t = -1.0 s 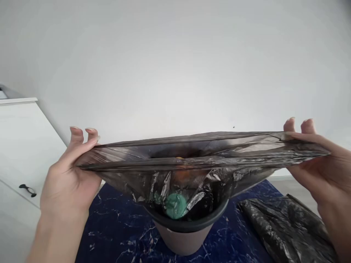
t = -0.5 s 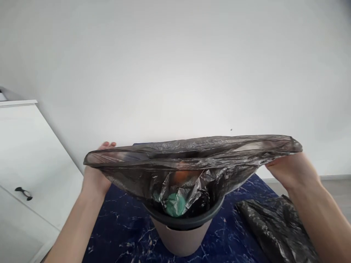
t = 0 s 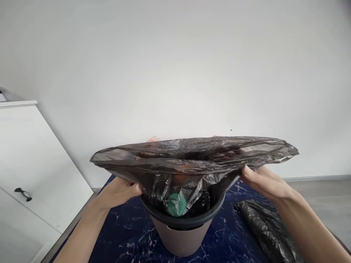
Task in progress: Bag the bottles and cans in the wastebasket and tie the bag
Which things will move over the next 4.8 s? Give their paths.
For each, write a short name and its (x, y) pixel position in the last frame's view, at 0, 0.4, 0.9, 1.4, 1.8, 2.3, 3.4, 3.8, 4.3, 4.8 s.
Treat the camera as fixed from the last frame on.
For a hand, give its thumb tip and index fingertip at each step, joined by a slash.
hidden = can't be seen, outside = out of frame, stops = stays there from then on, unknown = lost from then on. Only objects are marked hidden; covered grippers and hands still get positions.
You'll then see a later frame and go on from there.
black trash bag of cans and bottles: (184, 178) (181, 172) (180, 181) (184, 189) (183, 192) (180, 191) (171, 194) (180, 191) (169, 194) (175, 198)
left hand: (141, 185)/(153, 140) (129, 137)/(144, 131) (129, 124)/(133, 142) (165, 155)/(171, 174) (170, 168)/(172, 183) (161, 150)/(168, 167) (159, 149)/(165, 163) (166, 165)/(172, 182) (188, 194)/(194, 172) (185, 211)/(142, 134)

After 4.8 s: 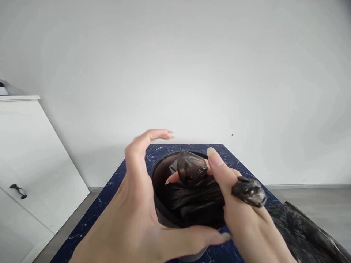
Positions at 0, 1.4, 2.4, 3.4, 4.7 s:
black trash bag of cans and bottles: (196, 199) (203, 195) (191, 193) (187, 187) (183, 195)
left hand: (209, 212)/(167, 132) (192, 179)/(193, 178) (188, 159)/(182, 171) (169, 148)/(162, 159) (184, 160)/(184, 163)
right hand: (201, 164)/(184, 175) (215, 166)/(211, 168) (208, 169)/(206, 172) (221, 177)/(211, 169) (197, 184)/(189, 192)

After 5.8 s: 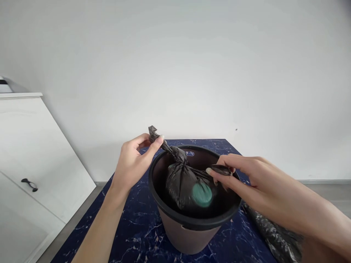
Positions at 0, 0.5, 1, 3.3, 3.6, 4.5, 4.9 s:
black trash bag of cans and bottles: (188, 185) (188, 189) (195, 206) hidden (276, 164) (263, 180) (260, 182)
mauve wastebasket with dark rim: (191, 221) (191, 221) (191, 221) (204, 206) (201, 205) (200, 203) (200, 199)
left hand: (166, 137)/(162, 144) (180, 143)/(176, 154) (198, 153)/(194, 162) (177, 145)/(188, 146) (180, 145)/(188, 149) (187, 152)/(183, 147) (184, 149)/(177, 134)
right hand: (211, 171)/(220, 185) (199, 167)/(182, 163) (203, 189)/(197, 187) unknown

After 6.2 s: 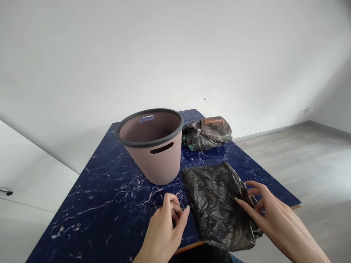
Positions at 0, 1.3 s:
empty black trash bag: (218, 205) (210, 247)
left hand: (187, 206)/(179, 209) (155, 207)/(141, 239)
right hand: (239, 199)/(245, 184) (249, 241)/(244, 241)

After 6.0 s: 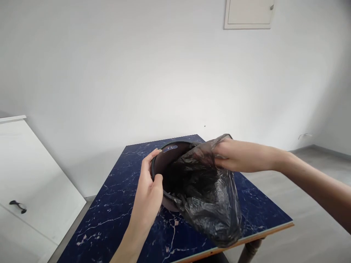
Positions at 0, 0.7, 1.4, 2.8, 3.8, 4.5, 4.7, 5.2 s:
mauve wastebasket with dark rim: (171, 175) (169, 188) (171, 179) (173, 183) (172, 183) (177, 180) (189, 184) (233, 178)
empty black trash bag: (206, 191) (181, 163) (179, 157) (173, 176) (172, 178) (178, 176) (192, 178) (242, 172)
left hand: (159, 172)/(159, 151) (148, 167)/(144, 151) (170, 151)/(150, 136) (148, 169)/(147, 170) (157, 207)/(144, 173) (128, 178)/(140, 178) (130, 178)/(141, 178) (133, 180)/(143, 180)
right hand: (203, 159)/(204, 163) (205, 169)/(204, 169) (172, 228)/(153, 219) (177, 143)/(176, 146) (178, 188)/(174, 166) (178, 184)/(185, 175) (190, 184)/(197, 177) (245, 176)/(244, 175)

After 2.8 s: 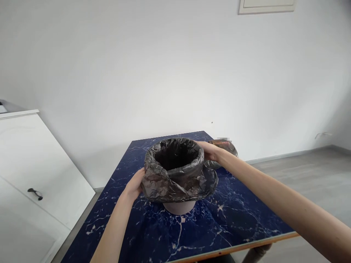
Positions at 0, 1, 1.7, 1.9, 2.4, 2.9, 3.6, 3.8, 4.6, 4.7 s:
mauve wastebasket with dark rim: (178, 179) (177, 179) (182, 176) (195, 181) (243, 177) (250, 174) (247, 175) stops
empty black trash bag: (178, 172) (177, 174) (183, 172) (198, 175) (252, 170) (261, 166) (259, 168) stops
left hand: (154, 164)/(153, 165) (163, 202)/(150, 168) (133, 172)/(145, 172) (136, 172)/(146, 173) (139, 174)/(148, 174) (145, 177)/(152, 177) (157, 175)/(160, 178) (160, 177)/(161, 182) (159, 179)/(161, 186) (159, 180)/(160, 187)
right hand: (185, 138)/(183, 142) (186, 185)/(182, 162) (186, 181)/(193, 173) (200, 182)/(207, 175) (263, 177)/(261, 175) (251, 188)/(248, 165) (171, 172)/(171, 170) (170, 171)/(171, 172) (174, 170)/(172, 173) (174, 170)/(172, 173)

